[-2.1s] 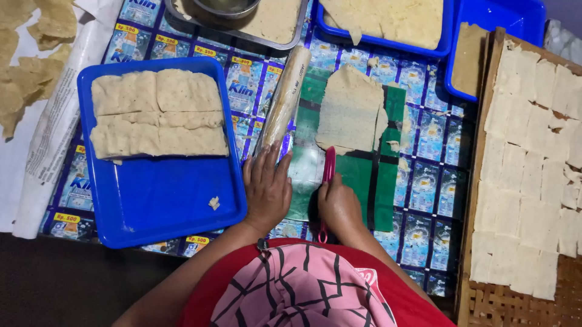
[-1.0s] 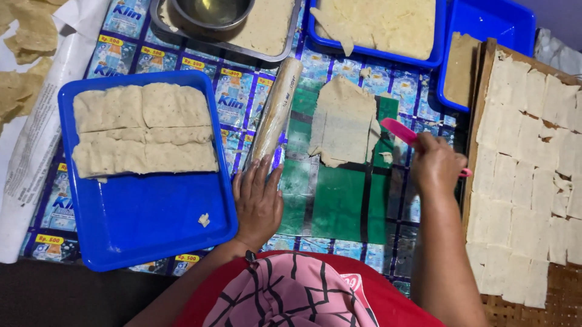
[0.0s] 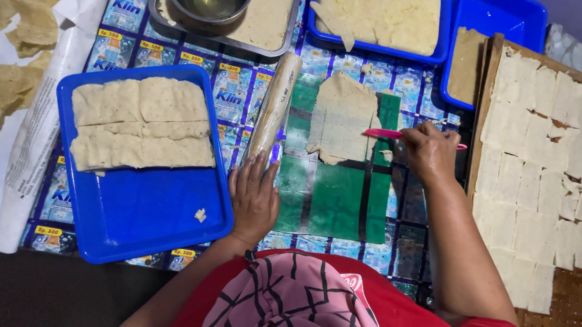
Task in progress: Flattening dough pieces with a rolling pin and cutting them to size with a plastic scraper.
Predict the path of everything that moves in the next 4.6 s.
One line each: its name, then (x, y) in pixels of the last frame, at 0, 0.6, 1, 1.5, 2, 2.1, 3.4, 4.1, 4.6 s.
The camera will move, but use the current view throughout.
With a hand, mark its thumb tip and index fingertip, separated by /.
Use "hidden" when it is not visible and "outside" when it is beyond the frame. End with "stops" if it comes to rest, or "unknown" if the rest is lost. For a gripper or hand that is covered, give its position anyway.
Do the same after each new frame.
pink plastic scraper: (397, 135) (355, 123) (400, 181) (394, 134) (367, 167) (364, 178) (316, 170) (343, 121) (340, 116)
right hand: (405, 138)/(402, 139) (367, 136)/(365, 129) (407, 195)/(404, 184) (402, 141)/(397, 138) (360, 184)/(363, 186) (355, 196)/(359, 198) (317, 192)/(320, 190) (352, 137)/(360, 139) (352, 130)/(358, 128)

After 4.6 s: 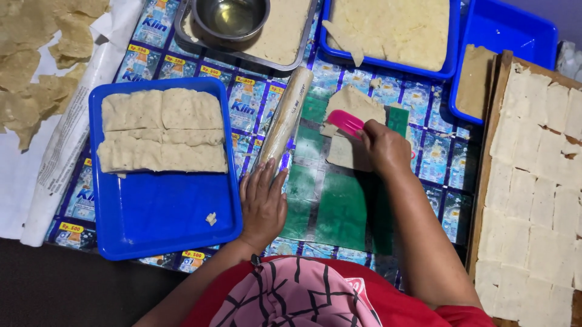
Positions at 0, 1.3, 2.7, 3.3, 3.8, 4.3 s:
pink plastic scraper: (351, 125) (371, 169) (383, 174) (372, 175) stops
rectangular cut dough piece: (346, 153) (364, 157) (377, 200) (544, 245) outside outside
left hand: (284, 191)/(287, 169) (353, 140)/(357, 147) (357, 184)/(360, 172) (339, 212)/(341, 186) (339, 213)/(341, 188) (341, 216)/(341, 192)
right hand: (362, 137)/(368, 135) (375, 180)/(370, 181) (419, 193)/(383, 182) outside/(542, 241) outside outside

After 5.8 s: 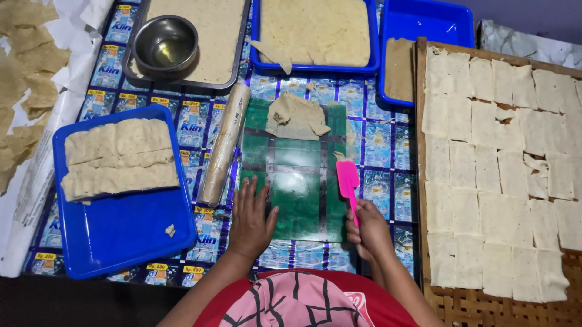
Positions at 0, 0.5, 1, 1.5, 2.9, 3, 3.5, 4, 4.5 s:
pink plastic scraper: (350, 189) (313, 141) (275, 150) (301, 126) (368, 158) (366, 159) (332, 137) (337, 127) hidden
plastic-wrapped rolling pin: (224, 145) (224, 145) (224, 145) (224, 145) (269, 160) (252, 159) (241, 168) (244, 172) (307, 159)
left hand: (278, 207)/(268, 186) (277, 207)/(269, 185) (271, 210)/(264, 183) (273, 207)/(263, 182) (256, 195)/(246, 169) (256, 192)/(241, 174) (246, 189)/(239, 173) (254, 193)/(242, 173) (291, 181)/(298, 151)
right hand: (359, 206)/(352, 199) (317, 173)/(315, 155) (280, 178)/(284, 159) (309, 153)/(305, 140) (366, 182)/(377, 181) (365, 182)/(375, 183) (331, 148)/(330, 140) (344, 156)/(342, 135) (329, 148)/(336, 139)

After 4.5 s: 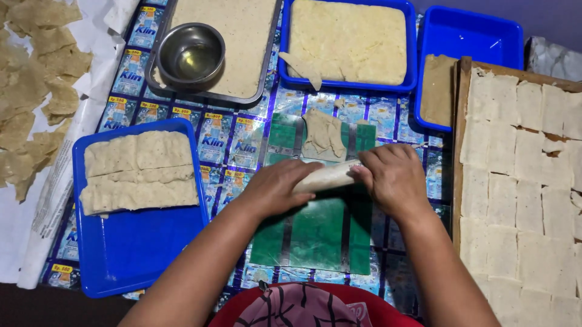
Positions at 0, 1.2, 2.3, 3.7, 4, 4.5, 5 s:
plastic-wrapped rolling pin: (327, 177) (319, 128) (312, 160) (315, 157) (314, 179) (319, 151) (311, 182)
left hand: (309, 198)/(318, 166) (288, 101)/(291, 78) (287, 146)/(287, 126) (296, 146)/(288, 128) (290, 162)/(289, 141) (293, 121)/(287, 95) (288, 183)/(286, 158)
right hand: (353, 167)/(360, 156) (350, 107)/(352, 90) (338, 149)/(348, 153) (340, 175)/(341, 146) (328, 192)/(345, 166) (340, 121)/(350, 107) (334, 181)/(347, 154)

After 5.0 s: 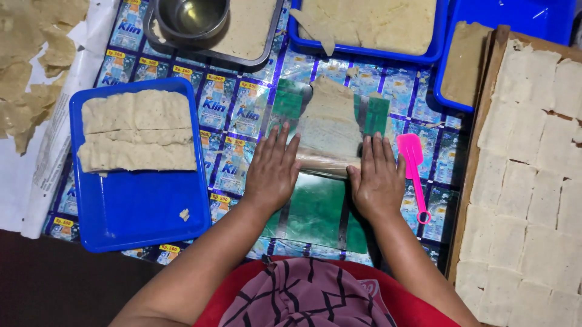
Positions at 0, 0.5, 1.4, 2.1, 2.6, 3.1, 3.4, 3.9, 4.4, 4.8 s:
pink plastic scraper: (415, 173) (415, 173) (415, 173) (393, 205) (329, 228) (332, 172) (340, 163) (371, 196) (319, 189) (263, 188)
plastic-wrapped rolling pin: (324, 164) (328, 159) (327, 169) (243, 135) (244, 132) (244, 126) (244, 127) (246, 130) (242, 128) (240, 130)
left hand: (299, 163)/(299, 136) (303, 153)/(294, 127) (290, 172)/(292, 148) (243, 185)/(248, 169) (243, 186)/(248, 173) stops
right hand: (349, 165)/(366, 137) (358, 159)/(376, 135) (398, 176)/(403, 156) (393, 188)/(401, 188) (344, 206)/(348, 217) (349, 161)/(353, 174) (371, 160)/(383, 156) (405, 183)/(399, 176) (362, 174)/(357, 167) (314, 168)/(315, 163)

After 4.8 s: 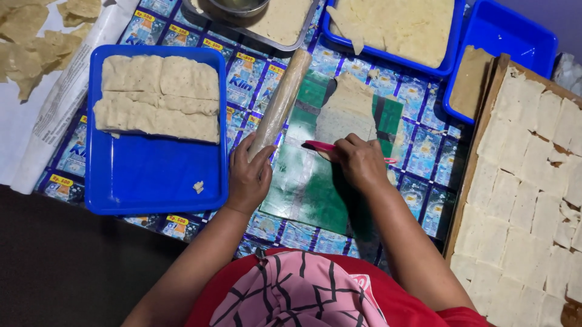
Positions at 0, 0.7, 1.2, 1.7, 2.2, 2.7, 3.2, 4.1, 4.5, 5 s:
pink plastic scraper: (329, 149) (313, 180) (315, 150) (327, 117) (402, 155) (390, 138) (356, 126) (380, 162) (392, 120) (374, 179)
right hand: (335, 155)/(337, 150) (308, 192)/(315, 193) (310, 159)/(317, 164) (326, 130)/(333, 132) (409, 165)/(408, 159) (399, 148)/(396, 139) (363, 134)/(362, 127) (380, 172)/(377, 163) (405, 129)/(402, 124) (377, 191)/(378, 195)

